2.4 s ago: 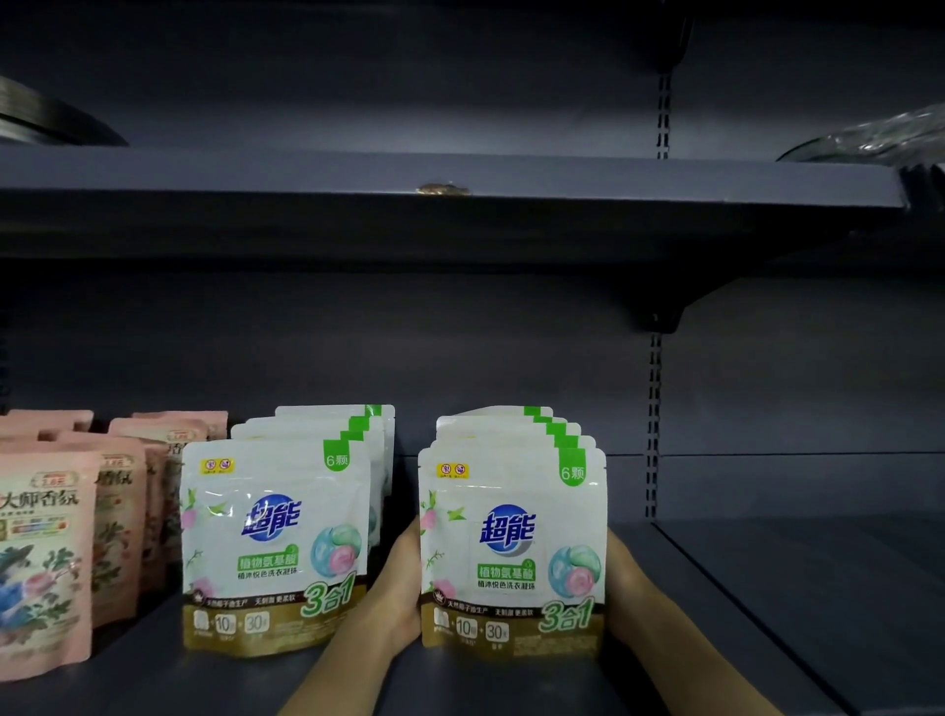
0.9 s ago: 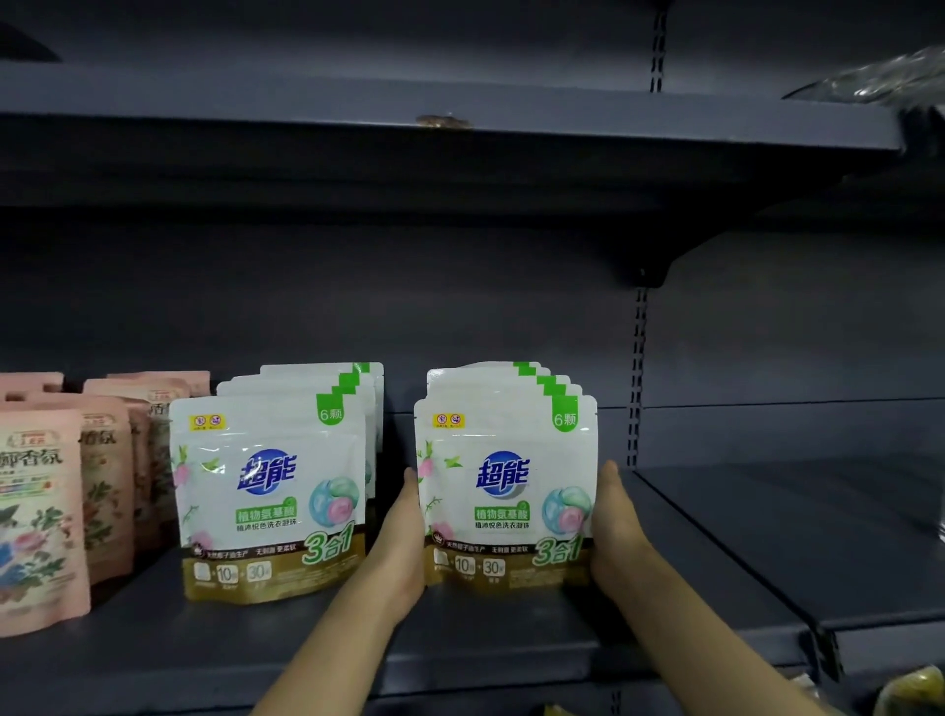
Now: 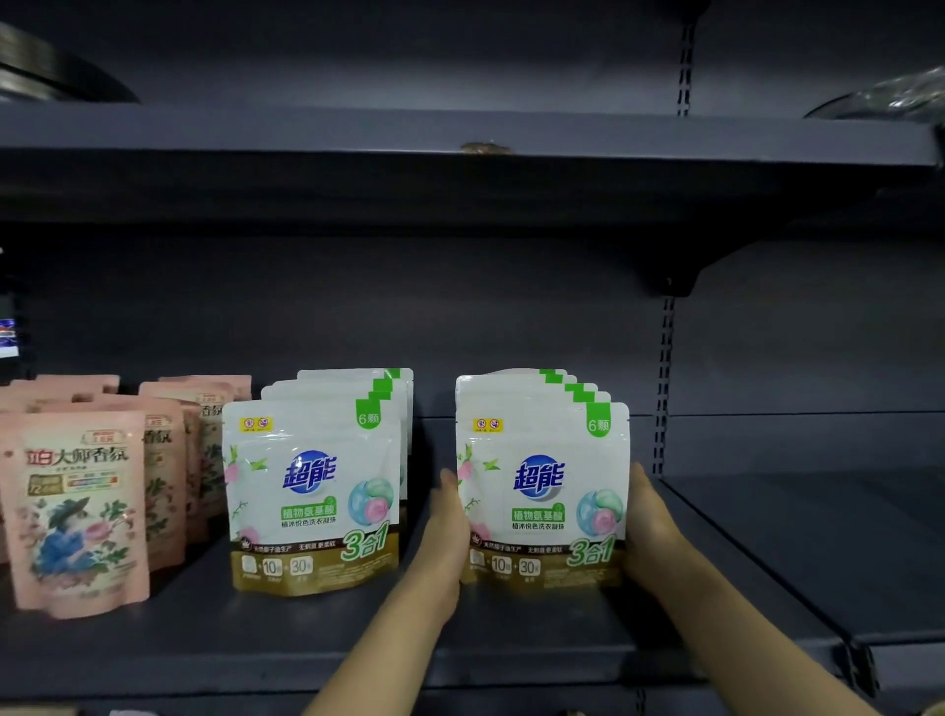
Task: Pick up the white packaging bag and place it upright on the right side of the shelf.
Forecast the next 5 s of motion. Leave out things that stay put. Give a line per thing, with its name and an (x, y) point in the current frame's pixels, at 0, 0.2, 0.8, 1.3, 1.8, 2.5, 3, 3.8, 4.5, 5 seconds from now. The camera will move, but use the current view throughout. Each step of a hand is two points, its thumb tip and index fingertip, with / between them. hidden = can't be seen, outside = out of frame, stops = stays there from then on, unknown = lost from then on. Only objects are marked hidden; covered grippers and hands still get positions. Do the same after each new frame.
row of white detergent pouches: (313, 489) (313, 489) (313, 489) (313, 489) (313, 489) (321, 485) (342, 488) (339, 489) (321, 484) (332, 476)
left hand: (450, 458)/(468, 473) (430, 425)/(433, 429) (284, 333)/(304, 318) (258, 334)/(263, 315) (176, 403)/(238, 409) (255, 476)/(302, 477) (251, 476)/(295, 478) (256, 458)/(283, 475) (229, 449)/(293, 465) (100, 316)/(161, 317)
right hand: (625, 460)/(571, 481) (656, 413)/(628, 425) (451, 352)/(423, 335) (393, 342)/(374, 331) (375, 389)/(389, 380) (397, 491)/(363, 487) (433, 458)/(401, 471) (416, 456)/(384, 471) (414, 417)/(369, 436) (295, 319)/(288, 313)

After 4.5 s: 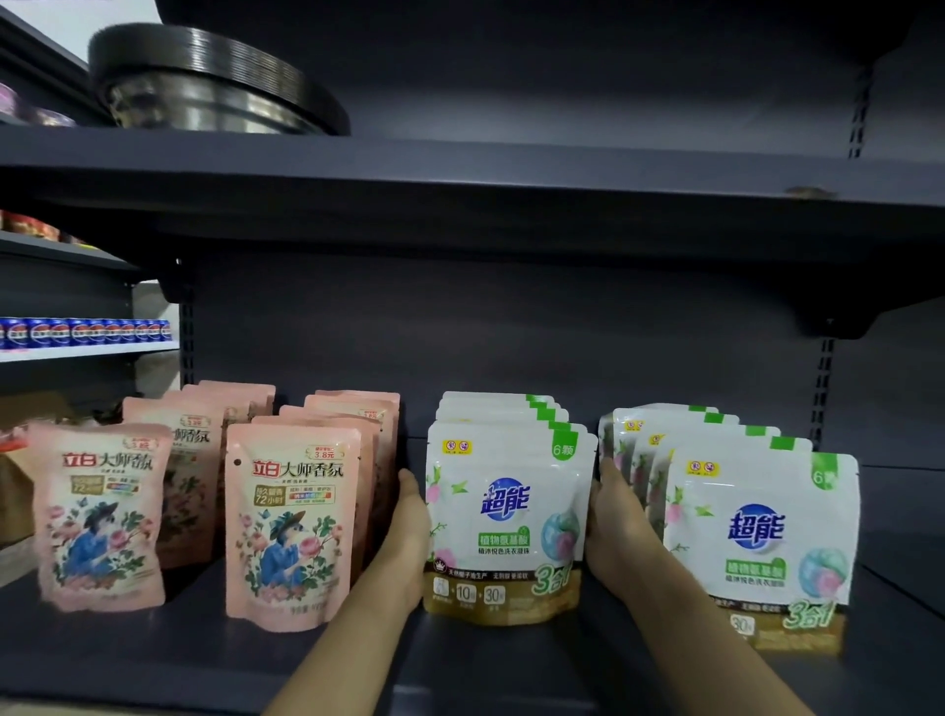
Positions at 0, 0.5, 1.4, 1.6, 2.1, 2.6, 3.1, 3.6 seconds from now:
row of pink detergent pouches: (294, 520) (294, 520) (294, 520) (294, 520) (294, 520) (308, 513) stops
left hand: (409, 469)/(473, 491) (395, 341)/(415, 342) (215, 332)/(230, 316) (186, 385)/(220, 377) (220, 463)/(282, 485) (260, 487)/(300, 505) (286, 500)/(304, 510) (231, 466)/(285, 488)
right hand: (593, 451)/(541, 466) (565, 353)/(541, 344) (360, 338)/(332, 330) (355, 369)/(347, 357) (385, 456)/(351, 469) (378, 476)/(317, 489) (365, 477)/(321, 486) (381, 477)/(330, 486)

